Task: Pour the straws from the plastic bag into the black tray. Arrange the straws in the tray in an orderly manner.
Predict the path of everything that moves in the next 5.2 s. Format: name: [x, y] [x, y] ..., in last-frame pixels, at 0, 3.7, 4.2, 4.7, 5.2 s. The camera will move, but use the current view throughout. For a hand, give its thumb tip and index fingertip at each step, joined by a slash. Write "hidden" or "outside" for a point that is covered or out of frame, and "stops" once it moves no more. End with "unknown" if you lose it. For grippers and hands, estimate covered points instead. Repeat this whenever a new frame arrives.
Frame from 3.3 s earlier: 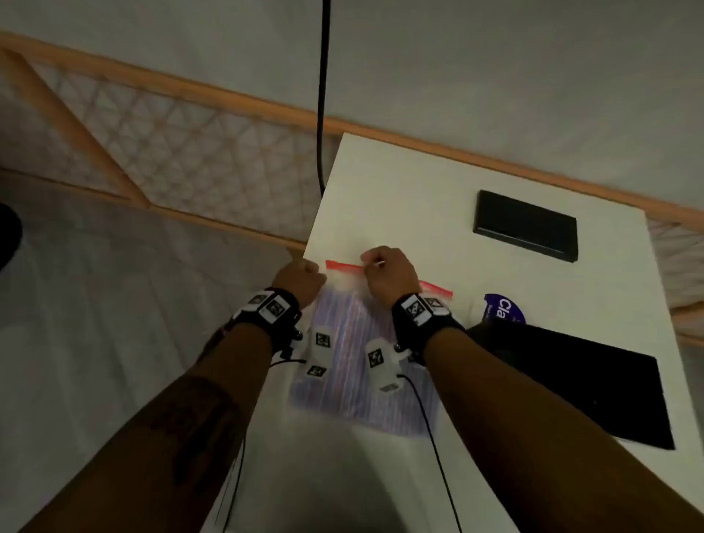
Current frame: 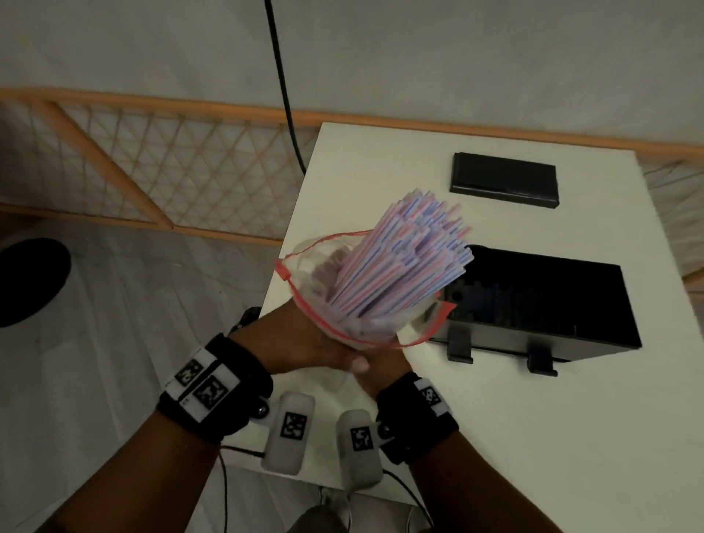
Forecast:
clear plastic zip bag with red seal: [357, 302] hidden [408, 266] [476, 270] [476, 270]
bundle of pink and blue straws: [396, 262] [513, 283] [513, 283] [516, 288] [498, 282]
right hand: [337, 338]/[337, 323] [338, 313]/[342, 299] [518, 317]/[523, 297] [597, 315]/[606, 280] [556, 331]/[562, 246]

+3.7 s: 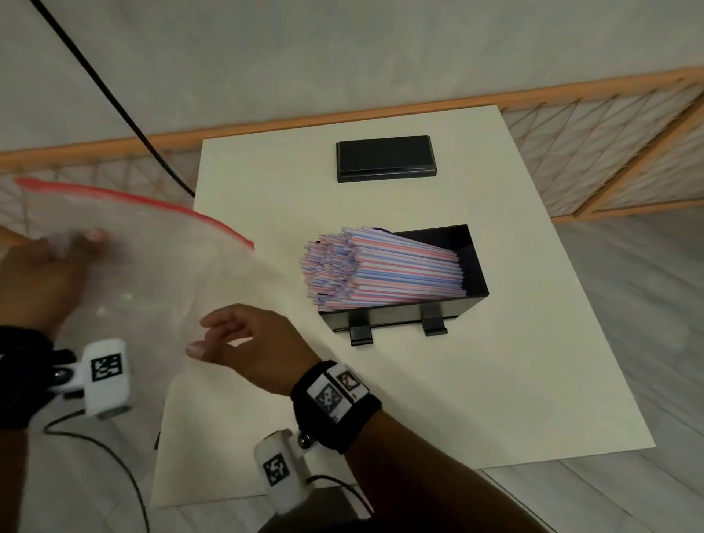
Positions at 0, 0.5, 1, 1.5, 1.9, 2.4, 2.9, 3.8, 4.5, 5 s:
clear plastic zip bag with red seal: hidden [269, 277] [289, 283] stops
right hand: [195, 346]/[207, 327] [353, 305]/[355, 285] [436, 280]/[442, 246] [404, 303]/[408, 222] [397, 309]/[382, 213] [408, 316]/[374, 243] [406, 318]/[379, 255] [400, 315]/[378, 268] [392, 322]/[384, 262] [391, 319]/[379, 258]

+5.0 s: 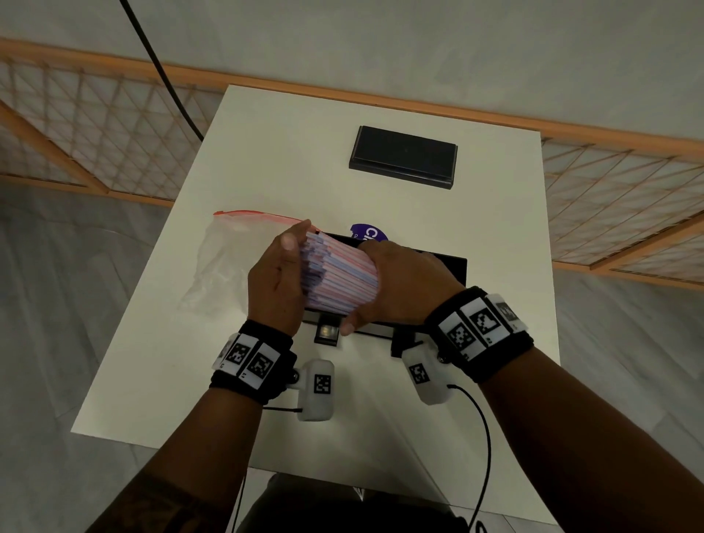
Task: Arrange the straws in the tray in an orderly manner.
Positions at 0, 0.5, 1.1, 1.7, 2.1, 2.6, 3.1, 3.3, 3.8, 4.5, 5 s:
bundle of pink and blue straws: [344, 276] [348, 277] [355, 278] [354, 281] [352, 280] [351, 282] [349, 285] [352, 285] [361, 288] [390, 291] [388, 292]
left hand: [283, 236]/[307, 222] [291, 236]/[309, 220] [291, 244]/[311, 229] [288, 245]/[314, 230] [285, 247]/[310, 229] [296, 254]/[318, 233] [300, 249]/[325, 234] [305, 251]/[320, 233] [287, 257]/[312, 242] [308, 270]/[326, 247] [302, 273]/[324, 244]
right hand: [338, 328]/[353, 260] [334, 323]/[358, 256] [340, 332]/[348, 260] [342, 331]/[343, 271] [340, 331]/[335, 267] [342, 333]/[343, 264] [337, 332]/[347, 254] [334, 332]/[345, 260] [342, 336]/[367, 252] [328, 342]/[349, 272] [331, 351]/[338, 290]

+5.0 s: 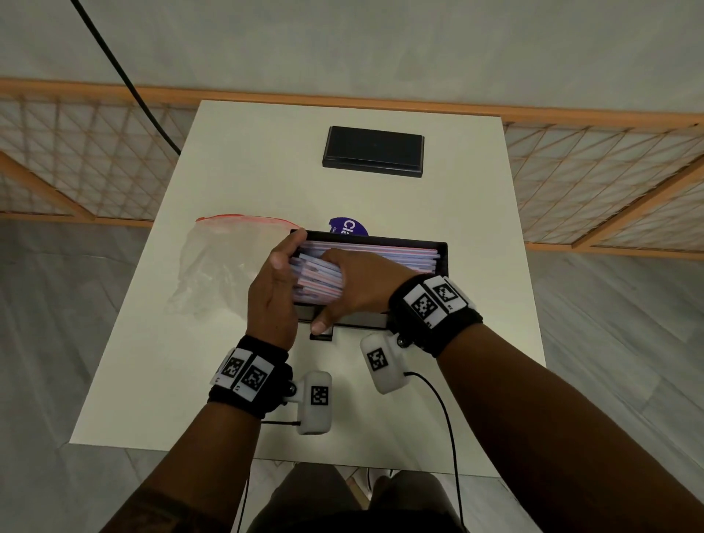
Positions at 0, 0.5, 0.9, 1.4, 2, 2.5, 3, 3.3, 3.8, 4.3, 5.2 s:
bundle of pink and blue straws: [361, 268] [359, 271] [367, 270] [373, 272] [374, 273] [377, 273] [377, 268] [377, 270] [376, 270] [377, 272] [371, 278]
left hand: [274, 253]/[297, 232] [286, 260]/[306, 239] [284, 268]/[298, 236] [286, 267]/[297, 242] [288, 268]/[301, 241] [297, 268]/[305, 245] [302, 267]/[311, 242] [303, 269]/[308, 246] [293, 269]/[301, 244] stops
right hand: [312, 329]/[316, 275] [321, 328]/[311, 270] [320, 321]/[321, 269] [316, 317]/[322, 263] [307, 322]/[313, 256] [312, 329]/[323, 267] [311, 326]/[315, 283] [302, 322]/[306, 266] [305, 324]/[307, 268] [301, 326]/[306, 264] [318, 332]/[332, 269]

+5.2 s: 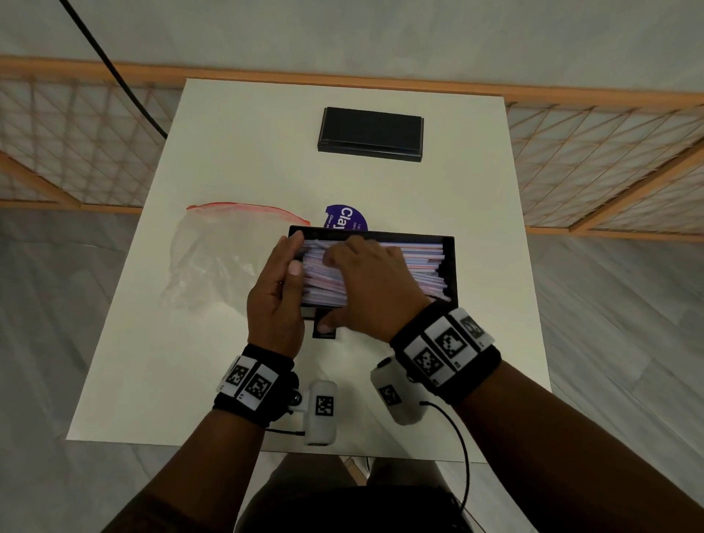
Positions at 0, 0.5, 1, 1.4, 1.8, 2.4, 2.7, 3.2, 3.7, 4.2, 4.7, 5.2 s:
bundle of pink and blue straws: [372, 270] [378, 267] [377, 264] [376, 261] [376, 265] [376, 270] [380, 270] [378, 274] [379, 276] [365, 279] [368, 291] [367, 282]
black rectangular tray with clips: [372, 276] [373, 276] [373, 276] [373, 277] [374, 282] [375, 286] stops
left hand: [293, 265]/[298, 241] [301, 263]/[305, 238] [295, 263]/[305, 240] [296, 264]/[303, 240] [298, 264]/[304, 241] [290, 270]/[303, 247] [290, 276]/[299, 249] [291, 281]/[297, 250] [288, 271]/[301, 251] [338, 306]/[342, 254] [334, 309]/[344, 266] [334, 297]/[346, 248]
right hand: [318, 327]/[330, 261] [305, 328]/[321, 291] [306, 328]/[309, 284] [313, 329]/[320, 292] [307, 334]/[306, 298] [311, 332]/[310, 294] [311, 329]/[314, 290] [309, 341]/[305, 279] [304, 344]/[308, 264] [385, 312]/[381, 256] [390, 314]/[385, 269] [392, 286]/[387, 256]

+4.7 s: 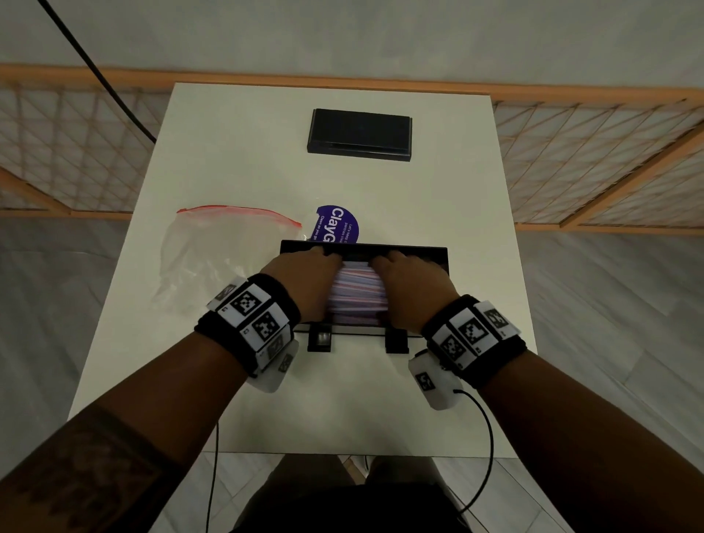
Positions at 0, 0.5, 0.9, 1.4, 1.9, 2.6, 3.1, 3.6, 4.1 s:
left hand: [326, 309]/[335, 266] [324, 296]/[336, 248] [348, 308]/[339, 260] [316, 289]/[339, 252] [326, 309]/[321, 272] [322, 319]/[325, 277] [334, 296]/[326, 255] [342, 307]/[325, 270] [333, 304]/[322, 297]
right hand: [381, 312]/[375, 267] [382, 284]/[377, 255] [360, 311]/[372, 265] [392, 292]/[386, 269] [402, 283]/[381, 258] [388, 312]/[382, 275] [387, 302]/[383, 262] [359, 318]/[379, 274] [388, 302]/[408, 267]

